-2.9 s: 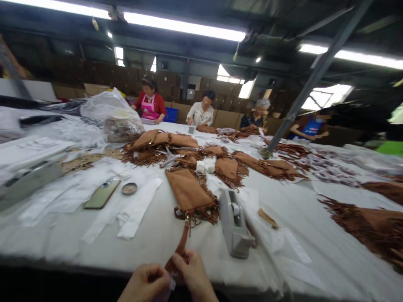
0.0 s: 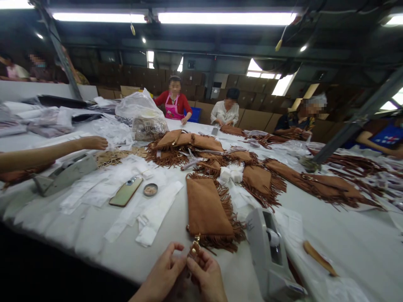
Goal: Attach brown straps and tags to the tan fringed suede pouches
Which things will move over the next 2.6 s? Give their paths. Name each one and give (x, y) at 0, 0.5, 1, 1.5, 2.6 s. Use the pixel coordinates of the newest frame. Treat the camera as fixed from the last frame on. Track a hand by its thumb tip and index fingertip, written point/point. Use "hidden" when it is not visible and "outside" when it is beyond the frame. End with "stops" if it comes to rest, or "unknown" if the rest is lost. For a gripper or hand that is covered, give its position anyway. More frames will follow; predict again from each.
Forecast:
tan fringed suede pouch: (209, 209) (210, 209) (208, 212) (209, 213) (210, 218)
brown wrist strap with gold clasp: (193, 260) (187, 273) (187, 268) (184, 271) (187, 267)
clear plastic sleeve: (183, 277) (182, 282) (186, 265) stops
left hand: (189, 254)/(188, 256) (182, 288)/(179, 297) (192, 263)/(193, 271) (190, 263)/(187, 274) (196, 241)/(194, 254)
right hand: (187, 258)/(189, 249) (196, 245)/(196, 255) (200, 242)/(193, 255) (198, 244)/(196, 257) (197, 250)/(191, 262)

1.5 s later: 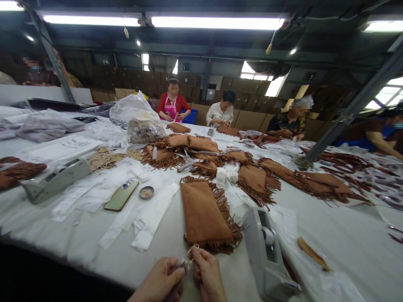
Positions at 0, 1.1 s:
left hand: (186, 265)/(183, 276) (192, 242)/(190, 256)

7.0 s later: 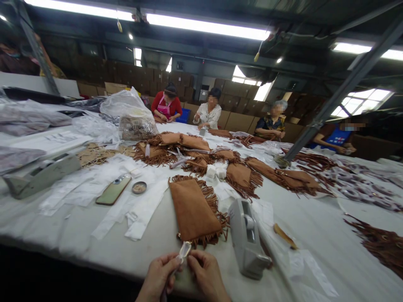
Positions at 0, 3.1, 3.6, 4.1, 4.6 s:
clear plastic sleeve: (117, 216) (117, 216) (126, 221) (138, 226) (159, 286)
left hand: (182, 254)/(184, 257) (131, 191)/(127, 193) unknown

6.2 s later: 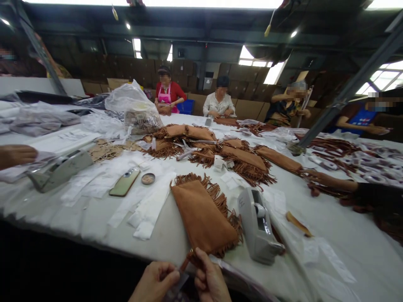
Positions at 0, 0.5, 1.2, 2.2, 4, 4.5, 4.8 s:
tan fringed suede pouch: (203, 217) (202, 220) (199, 222) (199, 221) hidden hidden (195, 222)
clear plastic sleeve: (178, 284) (181, 277) (186, 276) (183, 276) hidden hidden (179, 264)
left hand: (180, 271)/(178, 282) (192, 256)/(188, 270) (187, 252)/(188, 265) (180, 273)/(189, 262) unknown
right hand: (197, 247)/(195, 255) (194, 254)/(199, 270) (190, 259)/(192, 284) (188, 254)/(187, 274) (277, 237)/(272, 241) (276, 256)/(273, 263) unknown

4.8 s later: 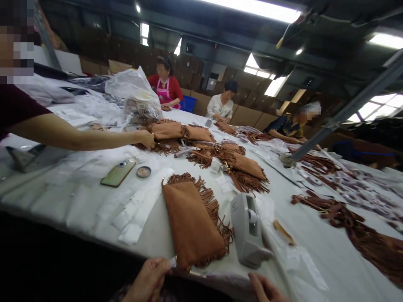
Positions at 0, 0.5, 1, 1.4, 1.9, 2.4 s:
clear plastic sleeve: (171, 263) (164, 268) (165, 266) (164, 267) (167, 264) (169, 263)
left hand: (172, 256)/(169, 273) (169, 266)/(167, 277) (164, 267)/(166, 274) (164, 268)/(168, 270) (165, 267)/(172, 264) (171, 256)/(168, 264)

